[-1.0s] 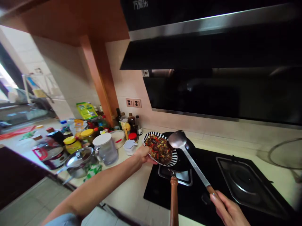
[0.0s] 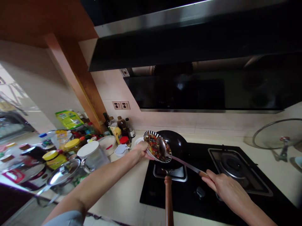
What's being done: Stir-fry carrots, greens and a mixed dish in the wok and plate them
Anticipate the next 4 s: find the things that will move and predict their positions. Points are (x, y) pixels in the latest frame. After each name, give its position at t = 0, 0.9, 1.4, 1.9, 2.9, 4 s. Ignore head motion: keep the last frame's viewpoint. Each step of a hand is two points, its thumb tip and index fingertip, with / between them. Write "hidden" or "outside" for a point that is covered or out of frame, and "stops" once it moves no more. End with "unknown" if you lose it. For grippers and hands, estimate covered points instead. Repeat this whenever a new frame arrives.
black-and-white striped plate: (158, 147) (155, 146) (152, 140) (156, 138) (151, 136) (140, 144)
metal spatula with wooden handle: (185, 164) (176, 163) (184, 155) (182, 160) (183, 158) (181, 164)
mixed meat and pepper stir-fry: (157, 148) (167, 149) (171, 156) stops
left hand: (152, 149)/(153, 146) (151, 147)/(152, 143) (148, 144)/(146, 135) (150, 141)/(150, 130) (143, 141)/(144, 129) (134, 159)/(132, 147)
right hand: (203, 178)/(208, 180) (194, 175)/(196, 176) (198, 169)/(200, 175) (194, 171)/(200, 183) (193, 171)/(197, 182) (191, 174)/(193, 187)

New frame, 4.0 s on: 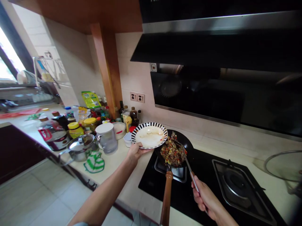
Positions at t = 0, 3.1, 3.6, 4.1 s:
black-and-white striped plate: (150, 136) (128, 160) stops
metal spatula with wooden handle: (187, 163) (190, 174) (185, 152) (181, 153)
left hand: (144, 147)/(142, 137) (178, 193)/(171, 197) (175, 193)/(169, 196) (173, 190)/(169, 196)
right hand: (194, 175)/(194, 187) (207, 195)/(208, 203) (194, 167)/(195, 176) (188, 163)/(189, 172)

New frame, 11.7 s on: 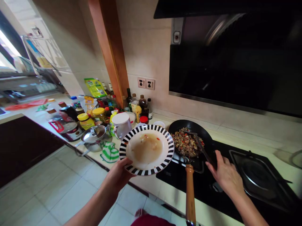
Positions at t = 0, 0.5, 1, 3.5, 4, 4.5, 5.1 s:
metal spatula with wooden handle: (202, 149) (208, 151) (225, 162) (200, 154) (201, 149) (199, 145) (200, 153)
right hand: (208, 161)/(213, 152) (216, 169)/(217, 159) (236, 194)/(234, 179) (217, 174)/(211, 164) (213, 162)/(208, 154) (209, 159)/(207, 152) (217, 171)/(210, 161)

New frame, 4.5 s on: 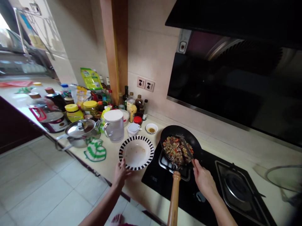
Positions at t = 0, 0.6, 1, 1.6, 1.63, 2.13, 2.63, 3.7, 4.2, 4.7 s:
metal spatula with wooden handle: (189, 153) (188, 160) (192, 153) (191, 161) (192, 162) (196, 166) (188, 154) (191, 149) stops
dark sauce jar: (137, 124) (137, 124) (137, 124) (137, 124) (137, 124) (137, 124) (137, 124) (137, 124) (136, 121) (137, 112)
red jar lid: (137, 119) (137, 119) (137, 119) (137, 119) (137, 119) (137, 119) (137, 119) (137, 119) (136, 118) (142, 106)
right hand: (197, 168)/(195, 161) (202, 181)/(197, 170) (200, 172)/(198, 165) (207, 184)/(202, 174) (208, 184)/(203, 174) (212, 195)/(207, 183) (196, 174)/(195, 167) (133, 122)/(139, 115) (133, 119)/(139, 116) (135, 108)/(141, 102)

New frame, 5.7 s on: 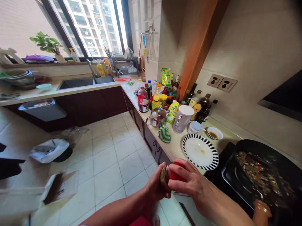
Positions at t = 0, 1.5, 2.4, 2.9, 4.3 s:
dark sauce jar: (166, 178) (143, 131) (151, 136) (157, 139) (162, 142)
red jar lid: (176, 174) (176, 142) (178, 142) stops
left hand: (163, 163)/(175, 175) (139, 120)/(144, 120) (146, 123)/(153, 126) unknown
right hand: (179, 187)/(168, 191) (171, 137)/(176, 135) (148, 139)/(160, 126) (151, 143)/(165, 129) (154, 145)/(169, 134)

